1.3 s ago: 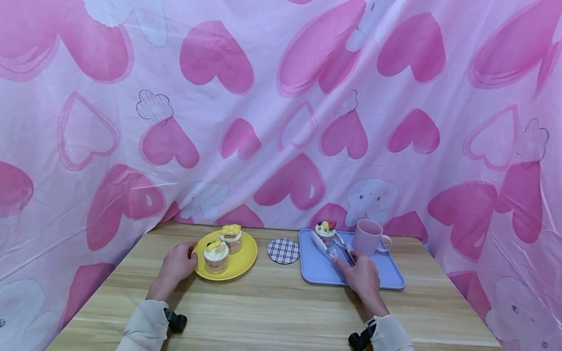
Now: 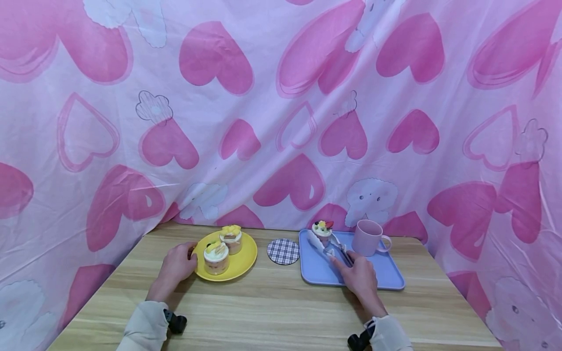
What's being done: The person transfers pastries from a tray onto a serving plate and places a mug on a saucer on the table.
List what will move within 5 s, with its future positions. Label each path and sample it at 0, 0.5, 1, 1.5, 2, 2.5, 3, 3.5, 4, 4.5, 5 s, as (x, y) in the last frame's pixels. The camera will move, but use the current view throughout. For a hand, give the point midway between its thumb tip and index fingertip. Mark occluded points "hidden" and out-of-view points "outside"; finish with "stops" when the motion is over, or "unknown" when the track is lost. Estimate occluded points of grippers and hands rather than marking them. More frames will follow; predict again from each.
metal tongs with white tips: (339, 255) (333, 256) (327, 256) (321, 257) (316, 258) (310, 259) (305, 261) (298, 264) (291, 269) (286, 269) (282, 270)
small cream cake topped with strawberry and mixed fruit: (322, 232) (317, 232) (309, 232) (303, 233) (295, 235) (290, 237) (283, 238) (276, 240) (265, 246) (260, 248) (255, 248)
right hand: (342, 256) (336, 255) (330, 257) (324, 257) (317, 258) (312, 259) (307, 261) (300, 263) (290, 269) (286, 269) (280, 270)

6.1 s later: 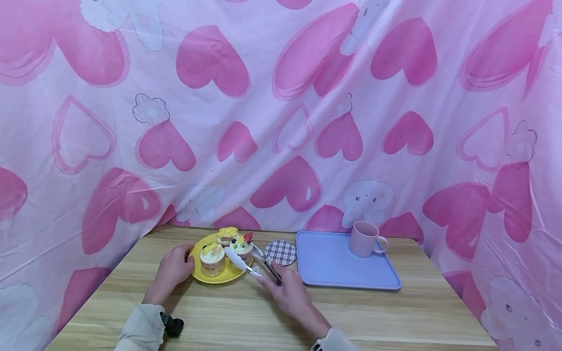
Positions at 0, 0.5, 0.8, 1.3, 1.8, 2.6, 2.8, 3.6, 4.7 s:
metal tongs with white tips: (265, 271) (264, 272) (267, 274) (268, 274) (270, 276) (274, 281) (277, 281) (296, 268) (335, 253)
right hand: (263, 274) (264, 274) (268, 276) (269, 274) (270, 277) (274, 281) (276, 283) (295, 269) (334, 256)

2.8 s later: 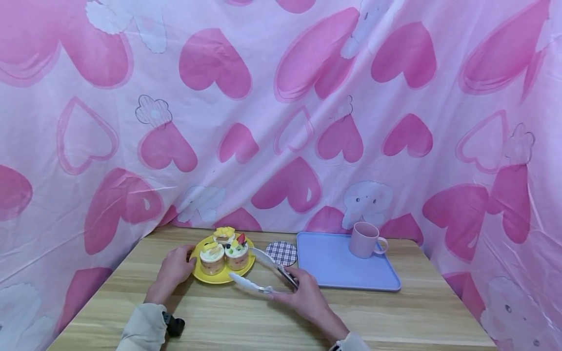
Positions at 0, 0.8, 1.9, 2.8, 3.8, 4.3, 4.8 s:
metal tongs with white tips: (278, 282) (297, 269) (336, 254) (358, 244) (363, 264) (364, 280) (367, 286)
right hand: (277, 283) (296, 270) (334, 256) (358, 245) (366, 265) (368, 282) (370, 292)

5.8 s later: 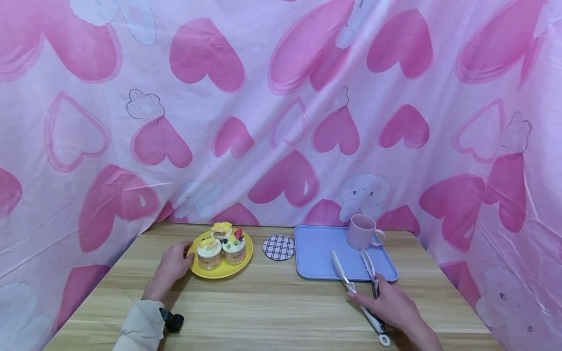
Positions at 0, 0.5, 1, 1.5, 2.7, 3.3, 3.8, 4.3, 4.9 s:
left hand: (190, 251) (190, 250) (190, 250) (193, 238) (266, 255) (275, 266) stops
right hand: (369, 288) (369, 288) (370, 286) (374, 272) (381, 238) (380, 238) (380, 232) (369, 224) (377, 230)

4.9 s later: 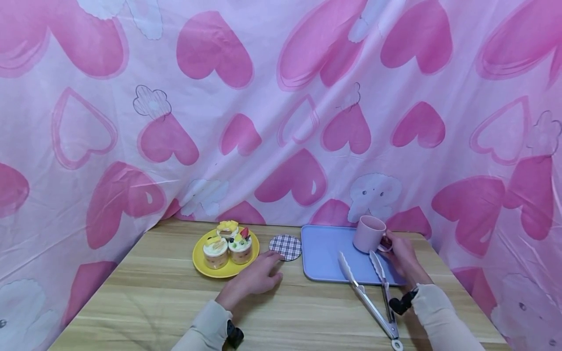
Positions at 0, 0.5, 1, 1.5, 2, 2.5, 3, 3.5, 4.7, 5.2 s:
pink mug: (369, 234) (368, 232) (361, 228) (351, 226) (339, 224) (328, 225) (317, 228) (309, 229) (292, 233) (289, 233)
right hand: (387, 232) (388, 229) (378, 227) (368, 224) (356, 222) (345, 223) (335, 225) (325, 225) (307, 227) (304, 228)

